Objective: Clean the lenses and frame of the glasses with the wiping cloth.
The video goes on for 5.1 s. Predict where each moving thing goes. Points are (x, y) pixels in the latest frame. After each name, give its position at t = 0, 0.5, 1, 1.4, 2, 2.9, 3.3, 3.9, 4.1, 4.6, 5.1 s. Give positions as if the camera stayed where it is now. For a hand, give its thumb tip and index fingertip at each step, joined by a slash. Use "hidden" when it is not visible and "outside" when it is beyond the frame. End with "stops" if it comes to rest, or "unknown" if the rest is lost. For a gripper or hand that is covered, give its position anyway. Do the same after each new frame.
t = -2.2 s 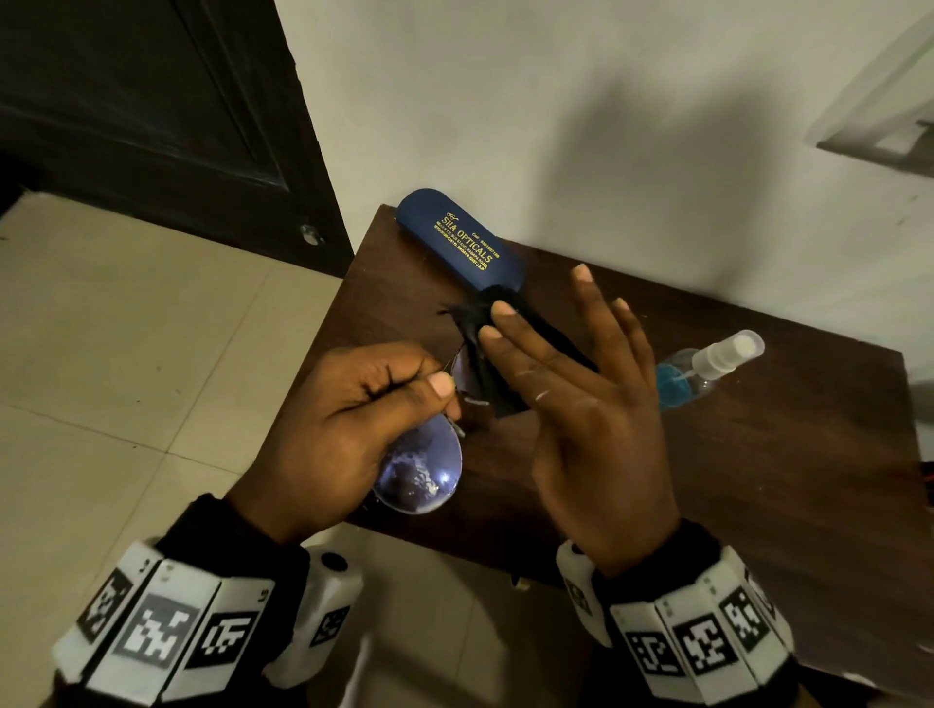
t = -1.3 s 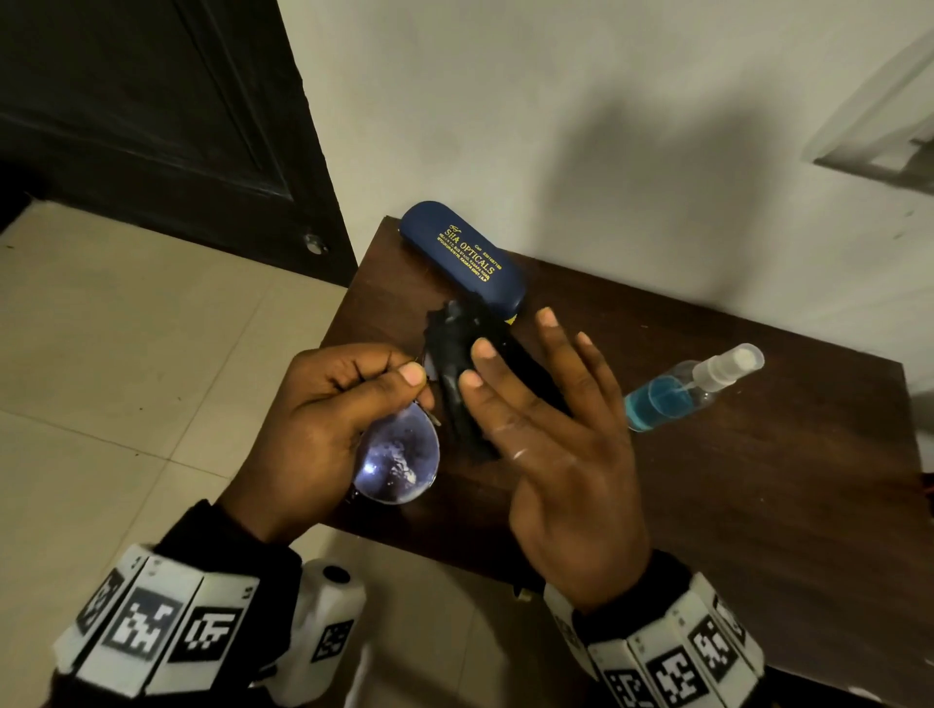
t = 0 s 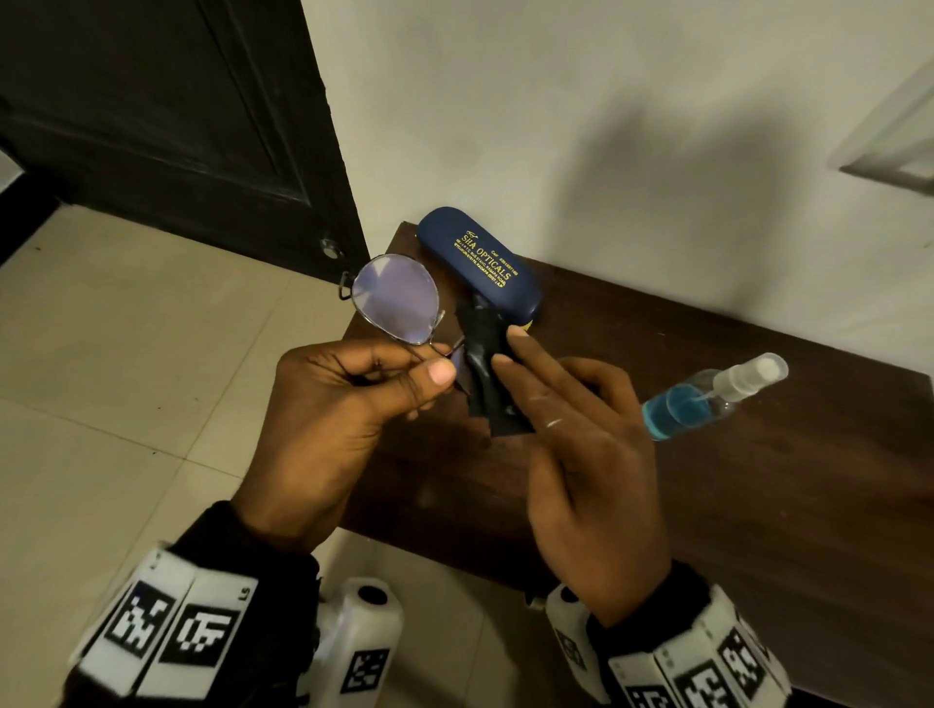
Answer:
metal-framed glasses: (441, 339) (448, 346) (454, 351) (435, 340) (409, 331) (471, 366) (473, 367) (463, 347) (455, 351) (468, 352) (490, 366)
black wiping cloth: (489, 365) (484, 382) (484, 372) (484, 357) (481, 377) (533, 335) (533, 335) (530, 348) (518, 338) (538, 346) (539, 351)
left hand: (453, 377)/(458, 354) (459, 383)/(466, 388) (465, 382)/(469, 393) (457, 375)/(449, 380) (412, 359)/(428, 365) (497, 394)/(503, 404) (516, 398)/(507, 398) (475, 381)/(490, 376) (475, 377)/(483, 375) (482, 383)/(491, 373) (519, 399)/(508, 394)
right hand: (544, 427)/(502, 355) (521, 434)/(487, 367) (521, 429)/(487, 359) (514, 435)/(477, 365) (525, 437)/(488, 368) (540, 417)/(514, 346) (546, 412)/(516, 341) (554, 414)/(527, 341) (539, 421)/(507, 351) (572, 408)/(543, 332) (570, 409)/(539, 335)

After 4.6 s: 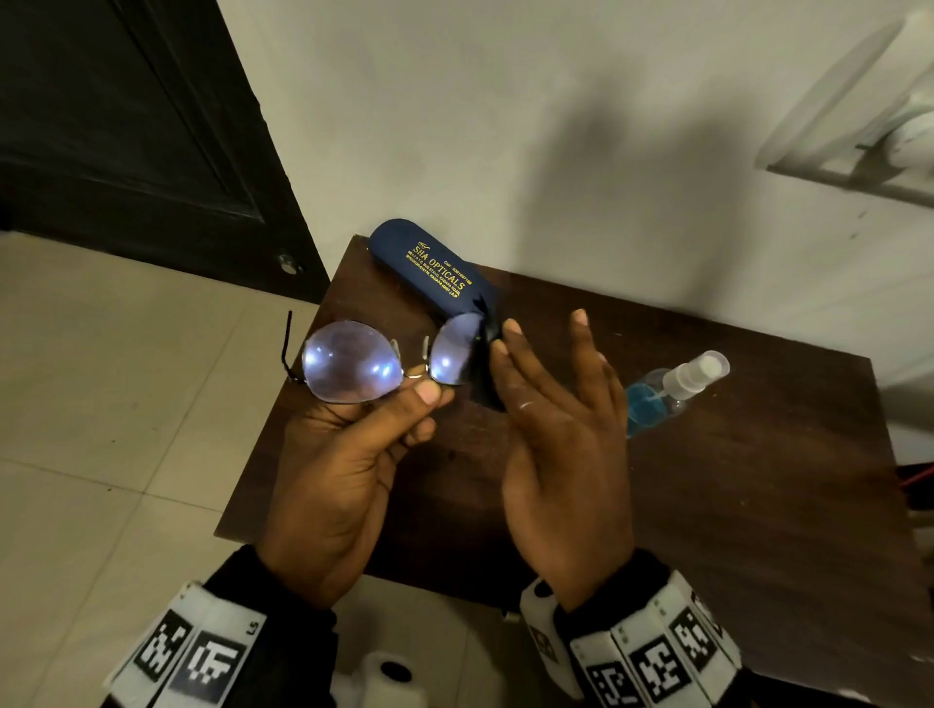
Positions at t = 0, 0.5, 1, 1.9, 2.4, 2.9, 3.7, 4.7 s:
metal-framed glasses: (413, 369) (436, 383) (413, 374) (426, 376) (441, 382) (416, 376) (399, 364) (469, 377)
black wiping cloth: (486, 358) (487, 363) (477, 347) (489, 359) (481, 369) (478, 349) (519, 409) (575, 384)
left hand: (429, 400)/(439, 390) (468, 414)/(457, 410) (446, 410)/(444, 407) (450, 410)/(448, 394) (459, 415)/(460, 409) (447, 410)/(445, 404) (424, 400)/(421, 378) (376, 397)/(378, 365)
right hand: (523, 419)/(491, 343) (520, 420)/(487, 346) (490, 431)/(450, 362) (524, 418)/(494, 342) (521, 420)/(484, 352) (498, 428)/(456, 361) (542, 382)/(518, 347) (578, 342)/(565, 331)

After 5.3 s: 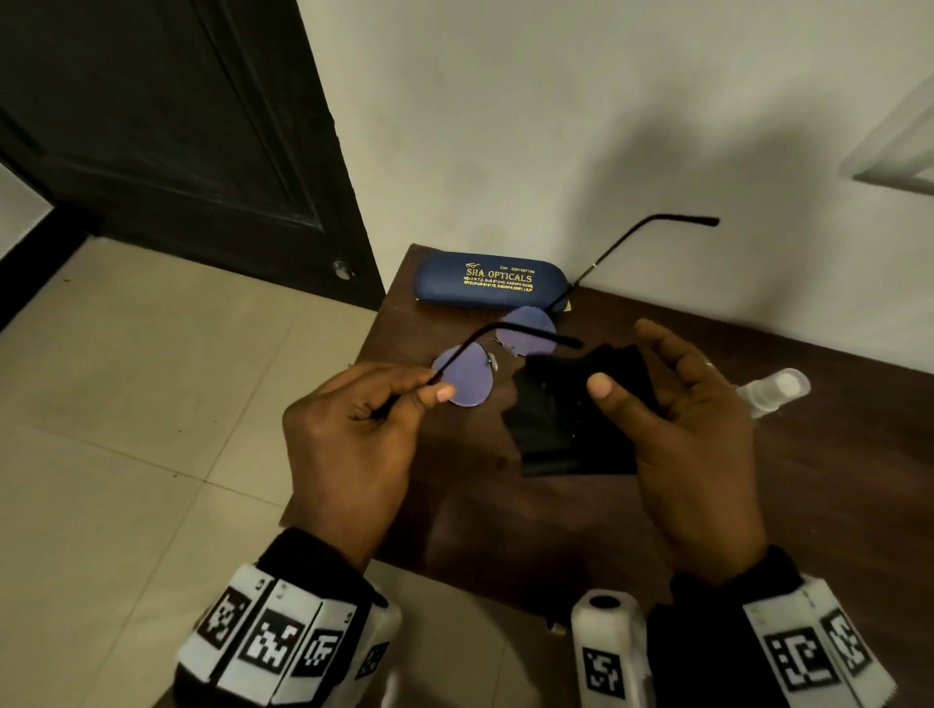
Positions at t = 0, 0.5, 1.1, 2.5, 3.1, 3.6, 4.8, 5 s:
metal-framed glasses: (493, 347) (562, 352) (582, 372) (533, 378) (549, 373) (556, 391) (558, 412) (556, 413)
black wiping cloth: (572, 412) (528, 366) (537, 372) (504, 391) (505, 382) (499, 394) (500, 409) (497, 413)
left hand: (439, 388)/(437, 376) (467, 398)/(472, 389) (476, 405)/(482, 390) (467, 406)/(473, 389) (464, 399)/(465, 382) (456, 391)/(456, 370) (461, 399)/(465, 378) (456, 396)/(457, 376)
right hand: (604, 375)/(641, 317) (545, 448)/(508, 369) (545, 446)/(508, 378) (523, 461)/(485, 400) (527, 448)/(487, 388) (517, 452)/(479, 398) (518, 452)/(473, 404) (523, 459)/(468, 418)

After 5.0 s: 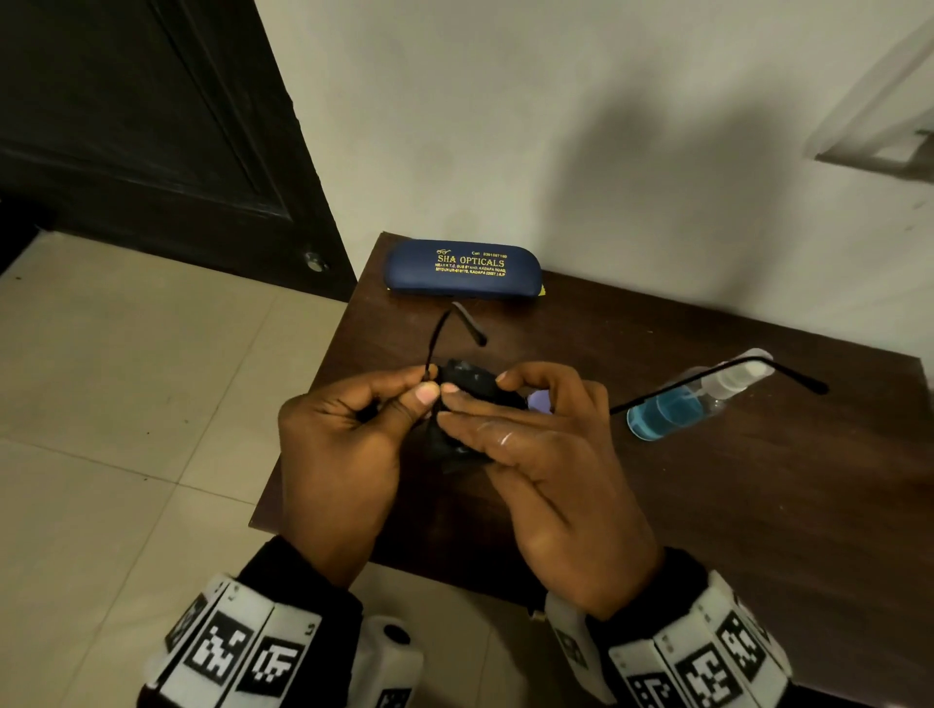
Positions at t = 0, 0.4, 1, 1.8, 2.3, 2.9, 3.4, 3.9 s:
metal-framed glasses: (528, 400) (528, 400) (512, 384) (499, 378) (508, 384) (502, 381) (451, 362) (462, 373)
black wiping cloth: (467, 401) (470, 401) (468, 394) (465, 403) (462, 401) (454, 406) (547, 406) (556, 398)
left hand: (426, 386)/(427, 366) (434, 391)/(435, 367) (432, 385)/(434, 364) (422, 380)/(422, 357) (429, 391)/(436, 367) (408, 376)/(408, 354) (360, 356)/(361, 336) (375, 365)/(376, 345)
right hand: (494, 448)/(438, 408) (493, 442)/(441, 400) (483, 451)/(460, 393) (475, 458)/(441, 397) (480, 441)/(441, 380) (480, 442)/(432, 394) (560, 368)/(553, 338) (558, 361)/(541, 354)

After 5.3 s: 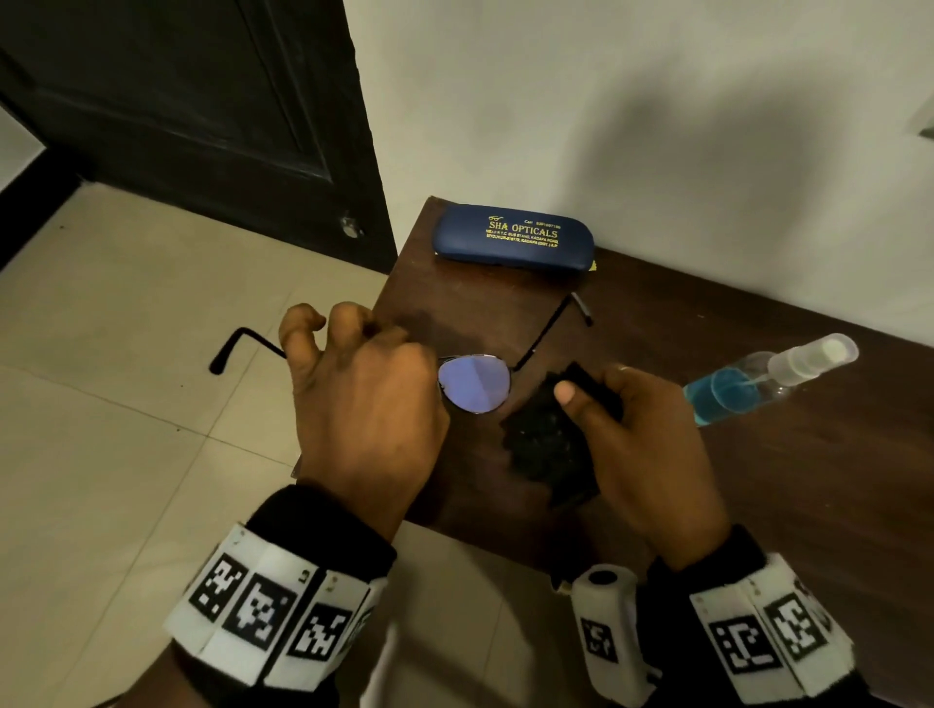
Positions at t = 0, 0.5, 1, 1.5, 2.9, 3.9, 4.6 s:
metal-framed glasses: (447, 374) (458, 379) (476, 375) (474, 378) (475, 378) (484, 378) (465, 387)
black wiping cloth: (555, 435) (588, 376) (509, 390) (505, 390) (503, 400) (511, 396) (506, 409)
left hand: (418, 382)/(413, 391) (439, 375)/(429, 390) (460, 383)/(447, 398) (457, 386)/(443, 405) (443, 392)/(433, 414) (455, 402)/(441, 426) (441, 391)/(423, 418)
right hand: (556, 385)/(551, 391) (590, 388)/(589, 350) (538, 434)/(487, 395) (524, 450)/(469, 410) (513, 474)/(470, 432) (515, 457)/(468, 397) (525, 456)/(480, 423)

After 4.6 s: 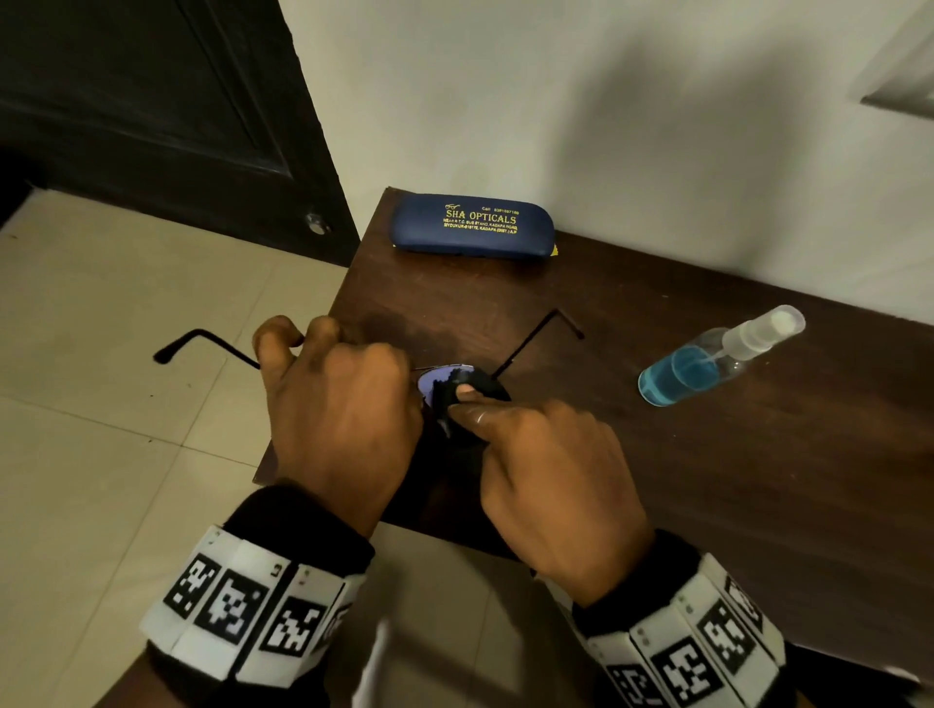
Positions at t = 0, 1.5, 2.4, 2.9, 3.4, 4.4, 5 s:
metal-framed glasses: (425, 380) (431, 396) (482, 349) (443, 313) (488, 321) (489, 329) (477, 328)
black wiping cloth: (464, 400) (513, 406) (579, 365) (584, 359) (531, 361) (512, 363) (495, 365)
left hand: (400, 385)/(382, 414) (417, 385)/(403, 408) (391, 341)/(403, 341) (360, 305)/(378, 308) (414, 313)/(422, 309) (413, 323)/(423, 336) (397, 317)/(407, 329)
right hand: (484, 447)/(440, 416) (501, 378)/(495, 384) (579, 322)/(557, 330) (566, 359)/(569, 346) (541, 327)/(530, 305) (518, 346)/(506, 321) (504, 357)/(480, 365)

